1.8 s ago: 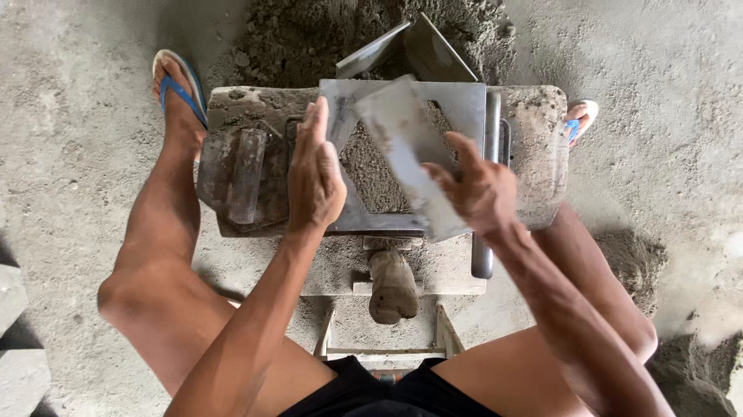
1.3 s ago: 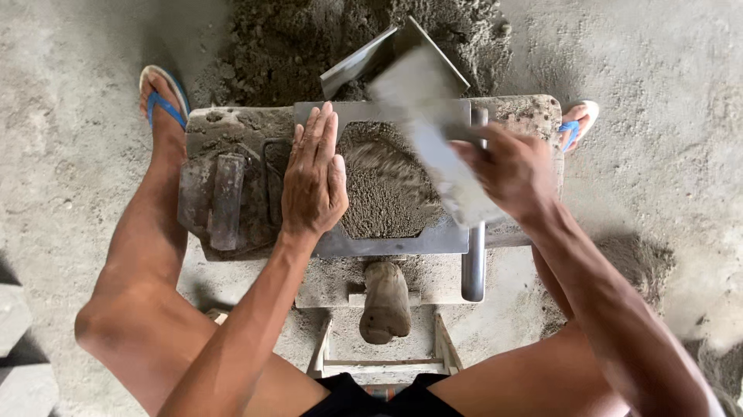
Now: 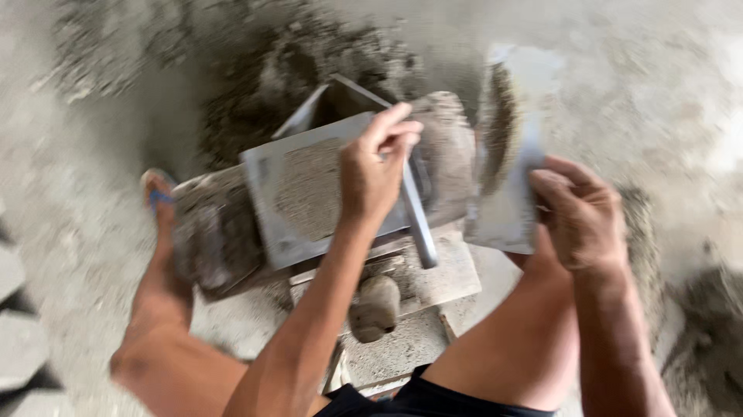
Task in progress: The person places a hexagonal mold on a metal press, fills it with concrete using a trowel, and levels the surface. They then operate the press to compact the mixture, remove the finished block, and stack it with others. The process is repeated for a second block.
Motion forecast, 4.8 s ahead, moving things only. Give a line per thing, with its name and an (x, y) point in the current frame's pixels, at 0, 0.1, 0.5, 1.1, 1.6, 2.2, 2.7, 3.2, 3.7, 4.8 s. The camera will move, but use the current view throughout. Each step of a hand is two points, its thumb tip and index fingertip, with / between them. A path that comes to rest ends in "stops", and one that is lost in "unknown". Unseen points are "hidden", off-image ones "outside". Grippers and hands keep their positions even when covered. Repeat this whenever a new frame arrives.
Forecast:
flat rectangular metal trowel blade: (511, 148) (644, 163) (683, 264) (616, 262) stops
hexagonal press lid with handle: (209, 246) (209, 246) (209, 246) (209, 246) (202, 247) (163, 249) (318, 195) (317, 191) (322, 191) (313, 197)
steel rod: (416, 208) (416, 208) (416, 208) (416, 208) (416, 208) (416, 208) (396, 191) (399, 192) (376, 170) (309, 196)
left hand: (405, 137)/(402, 108) (538, 150)/(539, 133) (712, 233)/(725, 224) (369, 178)/(369, 173) (210, 232)/(178, 244) (177, 225)/(143, 233) (338, 197)/(311, 181) (342, 193)/(315, 174) (344, 195)/(310, 143) (315, 254)/(251, 187)
right hand: (531, 179)/(537, 165) (654, 200)/(657, 186) (671, 303)/(690, 279) (413, 184)/(402, 176) (242, 234)/(215, 218) (411, 189)/(428, 180) (409, 189)/(413, 192) (410, 189)/(413, 180) (355, 160)/(365, 138) (273, 211)/(293, 226)

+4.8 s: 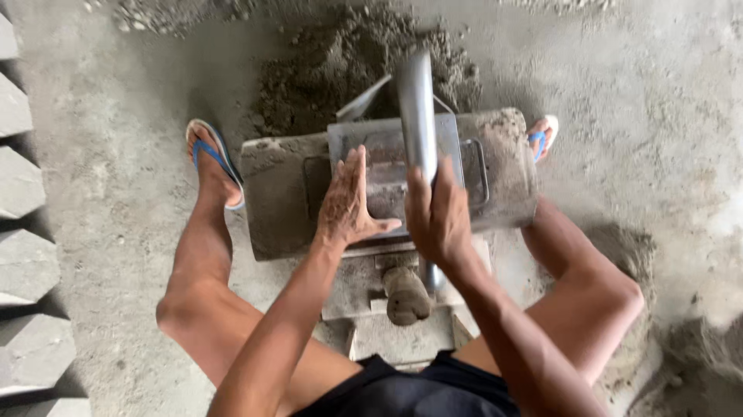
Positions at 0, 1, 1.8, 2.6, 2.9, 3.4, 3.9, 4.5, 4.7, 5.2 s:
steel rod: (423, 171) (424, 201) (420, 212) (438, 79) (426, 226) (420, 191) (422, 214) (432, 208) (441, 161) (418, 208)
right hand: (398, 177)/(399, 195) (418, 180)/(410, 208) (408, 181)/(404, 206) (431, 87)/(418, 92) (414, 199)/(410, 223) (410, 186)/(412, 209) (411, 189)/(410, 219) (429, 182)/(418, 208) (433, 169)/(432, 188) (407, 187)/(410, 217)

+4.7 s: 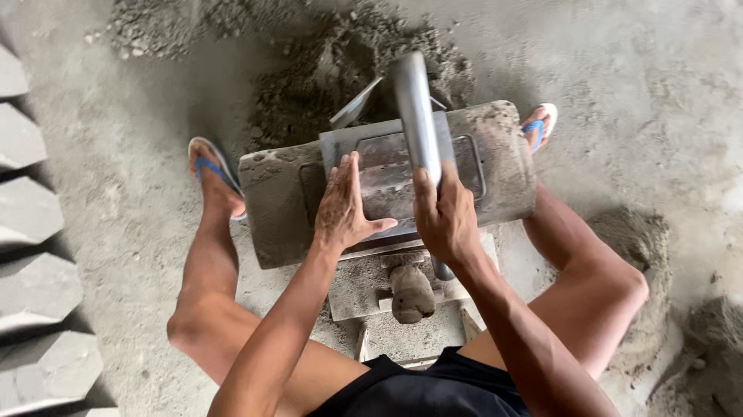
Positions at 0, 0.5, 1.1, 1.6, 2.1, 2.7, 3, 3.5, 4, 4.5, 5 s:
hexagonal press lid with handle: (385, 178) (385, 178) (385, 178) (385, 178) (385, 178) (385, 178) (385, 178) (385, 178) (385, 178) (385, 178) (441, 319)
steel rod: (426, 164) (411, 212) (417, 208) (412, 212) (527, 161) stops
square metal mold with hexagonal cavity: (390, 178) (390, 178) (390, 178) (390, 178) (390, 178) (395, 181) (398, 192) (408, 244) (415, 269) stops
left hand: (396, 226)/(356, 160) (400, 225)/(356, 160) (403, 222)/(360, 156) (402, 222)/(359, 156) (310, 160)/(307, 168) (307, 172)/(313, 188) (312, 169)/(317, 189) (323, 218)/(319, 230) (350, 260)/(357, 277) (365, 270)/(366, 288) (458, 332)/(442, 307)
right hand: (415, 175)/(419, 192) (397, 192)/(403, 221) (413, 195)/(411, 223) (410, 191)/(405, 218) (520, 157)/(534, 170) (461, 141)/(458, 141) (458, 141)/(455, 141) (478, 195)/(475, 209) (483, 247)/(477, 255) (498, 260)/(490, 254) (488, 335)/(486, 303)

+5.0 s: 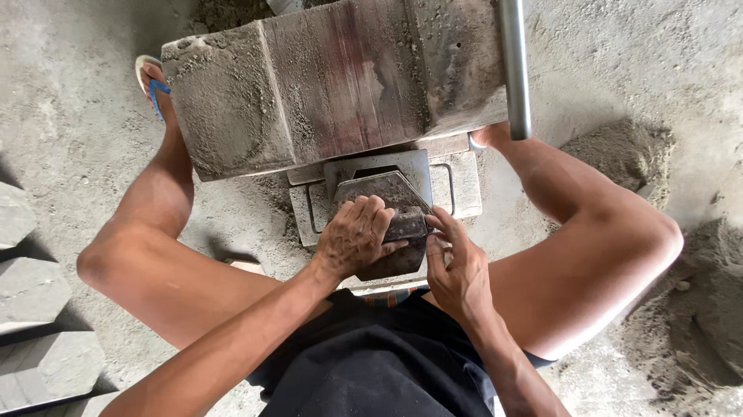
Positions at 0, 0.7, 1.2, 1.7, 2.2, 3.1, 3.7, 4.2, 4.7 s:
hexagonal press lid with handle: (387, 226) (328, 170) (206, 111) (223, 114) stops
hexagonal concrete block: (377, 229) (377, 229) (377, 229) (377, 229) (373, 208) hidden hidden hidden outside
left hand: (406, 241)/(389, 213) (354, 184)/(329, 161) (203, 85)/(183, 95) (289, 192)/(297, 178) (283, 187)/(329, 193) unknown
right hand: (433, 238)/(434, 201) (364, 172)/(361, 126) (205, 69)/(178, 43) (446, 143)/(447, 149) (441, 161)/(410, 157) unknown

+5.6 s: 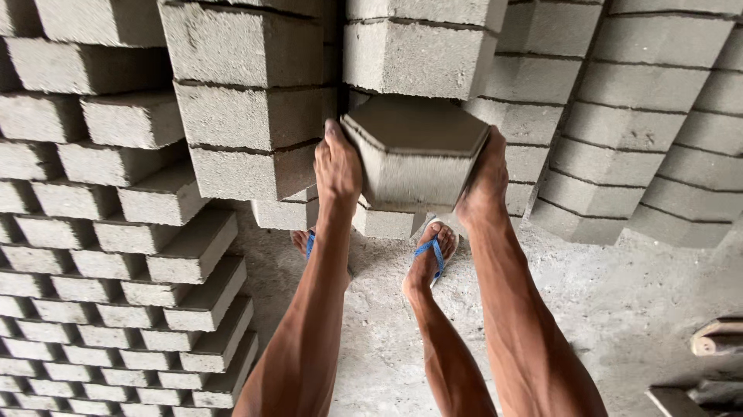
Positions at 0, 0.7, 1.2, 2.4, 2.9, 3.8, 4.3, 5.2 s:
hexagonal concrete block: (414, 151) (412, 123) (409, 125) hidden hidden hidden hidden hidden
black hexagonal base plate: hidden (407, 172) (410, 172) outside outside outside outside outside
left hand: (325, 124)/(347, 141) (335, 99)/(349, 123) (329, 104)/(342, 122) unknown
right hand: (481, 145)/(464, 142) (472, 102)/(458, 112) (470, 121)/(471, 119) outside outside outside outside outside

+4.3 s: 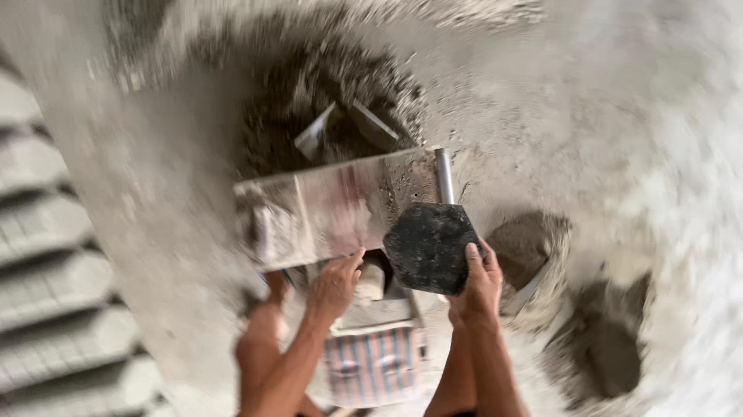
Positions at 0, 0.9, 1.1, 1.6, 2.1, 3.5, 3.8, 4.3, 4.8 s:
square metal mold with hexagonal cavity: (366, 281) (366, 281) (366, 281) (366, 281) (366, 281) (343, 207) (345, 201) (341, 212) (341, 212)
black hexagonal base plate: (432, 248) (372, 210) (363, 220) (358, 236) (350, 203) (350, 203) (350, 203) hidden hidden
metal scoop plate: (315, 131) (315, 131) (315, 131) (315, 131) (315, 131) (315, 131) (315, 131) (312, 120) (282, 114)
metal scoop plate: (373, 125) (373, 125) (373, 125) (373, 125) (373, 125) (373, 125) (373, 125) (364, 125) (347, 91)
left hand: (358, 269)/(364, 250) (334, 178)/(331, 171) (316, 225)/(317, 213) (334, 245)/(324, 237) (319, 226)/(315, 230) (279, 215)/(270, 211) (277, 200)/(270, 190) (301, 145)/(295, 128) (268, 122)/(272, 123)
right hand: (474, 245)/(478, 238) (393, 209)/(400, 199) (386, 222)/(392, 213) (381, 243)/(384, 232) (384, 221)/(388, 223) (414, 196)/(409, 200) (413, 187)/(413, 194) (376, 137)/(376, 128) (340, 89)/(344, 88)

